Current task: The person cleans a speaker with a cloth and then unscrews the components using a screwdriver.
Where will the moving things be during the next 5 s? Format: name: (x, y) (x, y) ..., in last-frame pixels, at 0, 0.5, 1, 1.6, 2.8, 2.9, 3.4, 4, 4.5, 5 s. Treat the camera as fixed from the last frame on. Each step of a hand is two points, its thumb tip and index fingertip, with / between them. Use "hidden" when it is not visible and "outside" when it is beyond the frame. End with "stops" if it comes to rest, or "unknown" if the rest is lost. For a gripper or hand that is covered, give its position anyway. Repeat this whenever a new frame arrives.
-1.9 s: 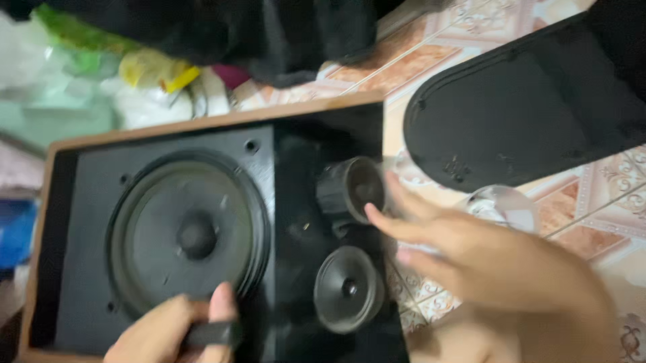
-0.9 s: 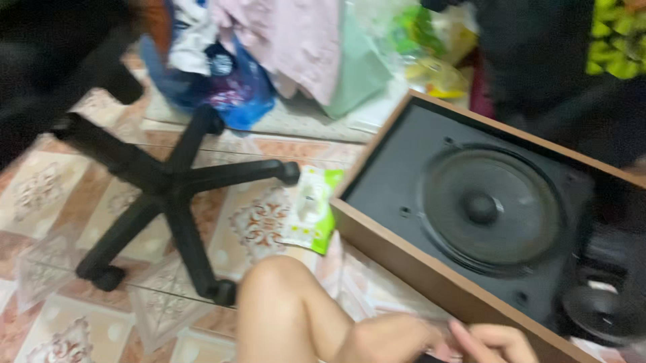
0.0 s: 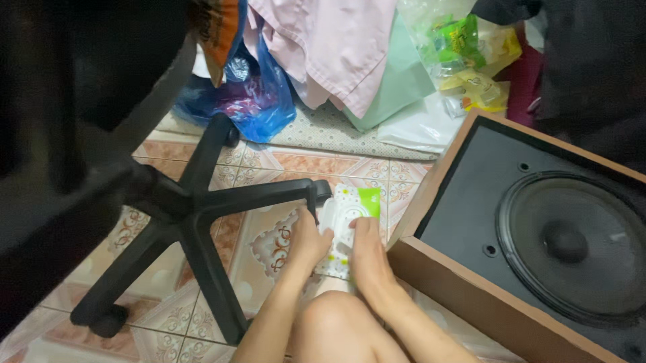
black-handled screwdriver: (312, 203) (315, 206) (328, 201) (336, 192) outside outside outside (540, 362) outside outside
white wet wipe: hidden hidden (356, 234) outside outside outside outside outside outside outside
green and white wet wipe pack: (349, 228) (355, 228) (360, 244) (352, 232) (396, 265) stops
left hand: (327, 230)/(314, 219) (347, 233)/(331, 218) (357, 227)/(338, 203) (347, 226)/(343, 191) outside outside outside outside outside outside
right hand: (362, 252)/(352, 228) (352, 234)/(356, 221) (404, 219)/(401, 223) outside/(526, 341) unknown

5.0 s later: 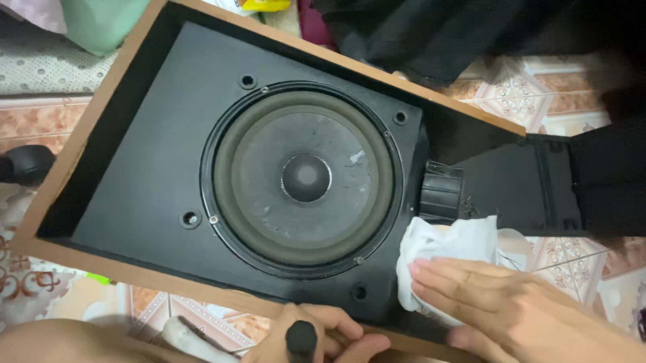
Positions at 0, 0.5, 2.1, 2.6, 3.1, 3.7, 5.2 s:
black-handled screwdriver: (302, 342) (306, 336) hidden hidden (310, 251) (467, 154) (465, 154)
white wet wipe: (446, 257) (501, 232) (503, 188) (511, 208) (514, 187) (493, 192) (473, 212)
left hand: (387, 339)/(359, 354) (383, 322)/(349, 331) unknown
right hand: (448, 336)/(414, 281) (569, 217)/(541, 216) (527, 214)/(486, 175) (512, 261)/(476, 219) (527, 220)/(474, 180) (482, 216)/(478, 182) (468, 237)/(460, 214)

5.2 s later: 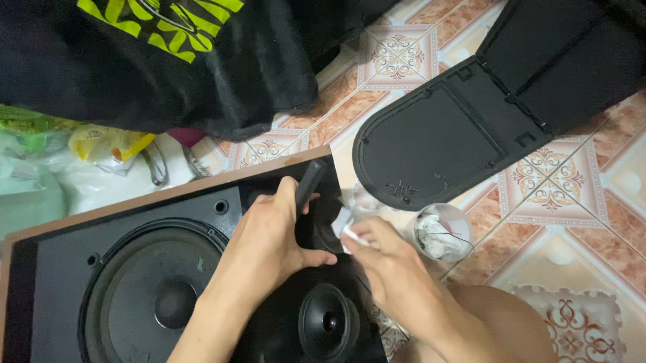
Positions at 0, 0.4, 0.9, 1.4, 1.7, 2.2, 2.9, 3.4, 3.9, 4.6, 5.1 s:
black-handled screwdriver: (307, 188) (309, 185) (312, 183) (220, 240) outside outside outside outside outside hidden hidden
white wet wipe: (349, 230) (323, 231) (344, 232) (333, 262) (314, 313) (448, 255) hidden hidden hidden hidden (429, 253)
left hand: (333, 270)/(303, 207) (332, 273)/(301, 209) (331, 271)/(297, 209) (265, 315)/(249, 260) outside outside outside outside outside outside outside
right hand: (357, 256)/(336, 241) (325, 239)/(322, 233) (358, 242)/(345, 242) (343, 286)/(323, 278) (336, 348)/(325, 361) (433, 301)/(416, 281) outside outside outside outside outside

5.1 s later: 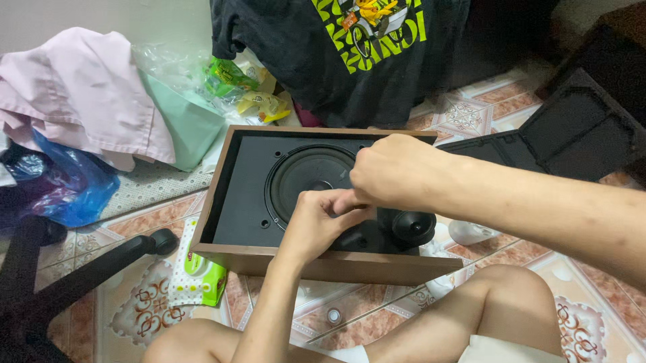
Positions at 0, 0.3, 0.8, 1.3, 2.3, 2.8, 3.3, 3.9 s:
black-handled screwdriver: hidden hidden hidden hidden hidden (366, 210) (530, 133) (454, 190)
left hand: (369, 217)/(368, 207) (373, 215)/(371, 200) (370, 215)/(372, 199) (369, 220)/(371, 206) (299, 196)/(312, 182) (261, 210)/(261, 175) (272, 195)/(264, 181) (266, 202)/(262, 190)
right hand: (376, 186)/(376, 188) (373, 196)/(373, 195) (376, 202)/(378, 197) (373, 206)/(377, 197) (375, 215)/(368, 215) (367, 221)/(368, 211) (498, 151)/(505, 144) (447, 203)/(457, 199)

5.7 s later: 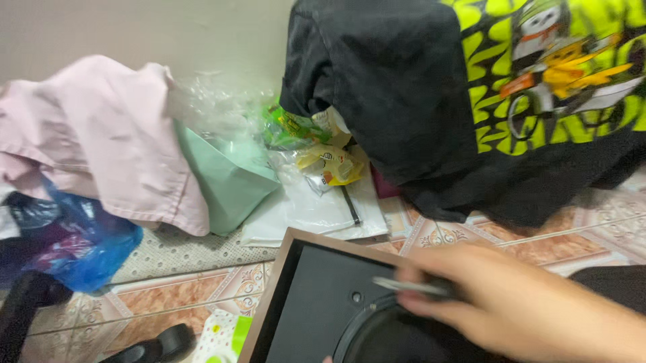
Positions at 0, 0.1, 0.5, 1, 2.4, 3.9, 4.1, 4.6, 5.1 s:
black-handled screwdriver: (422, 288) (385, 272) (386, 273) (384, 290) (428, 275) (396, 306) (389, 300) (387, 307) (394, 307)
left hand: (348, 356)/(340, 323) outside/(342, 330) outside outside outside outside outside outside outside
right hand: (401, 302)/(423, 309) (385, 298)/(400, 302) (392, 300)/(389, 296) (386, 306)/(391, 305) (452, 307)/(411, 280) (417, 288)/(407, 284) (374, 332)/(375, 287) (352, 279)/(406, 272) (389, 324)/(413, 285)

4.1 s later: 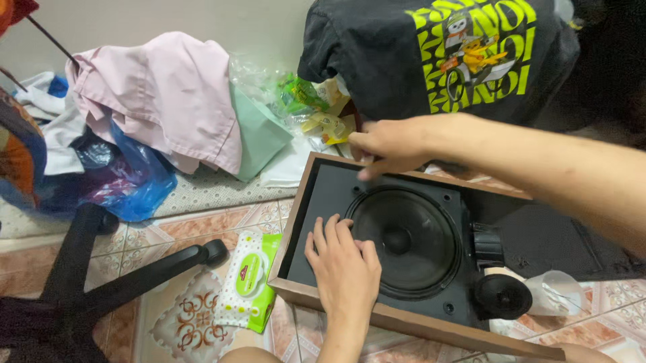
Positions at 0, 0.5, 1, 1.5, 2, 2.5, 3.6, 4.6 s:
left hand: (356, 244)/(352, 225) (355, 244)/(351, 227) (357, 246)/(349, 221) (382, 173)/(377, 164) (387, 177)/(374, 158) (402, 169)/(393, 162) (401, 184)/(387, 158) (419, 195)/(403, 174)
right hand: (362, 180)/(362, 161) (350, 154)/(379, 155) (370, 175)/(382, 156) (368, 176)/(368, 149) (358, 155)/(379, 149) (389, 153)/(398, 154) (366, 170)/(379, 162) (353, 159)/(381, 163)

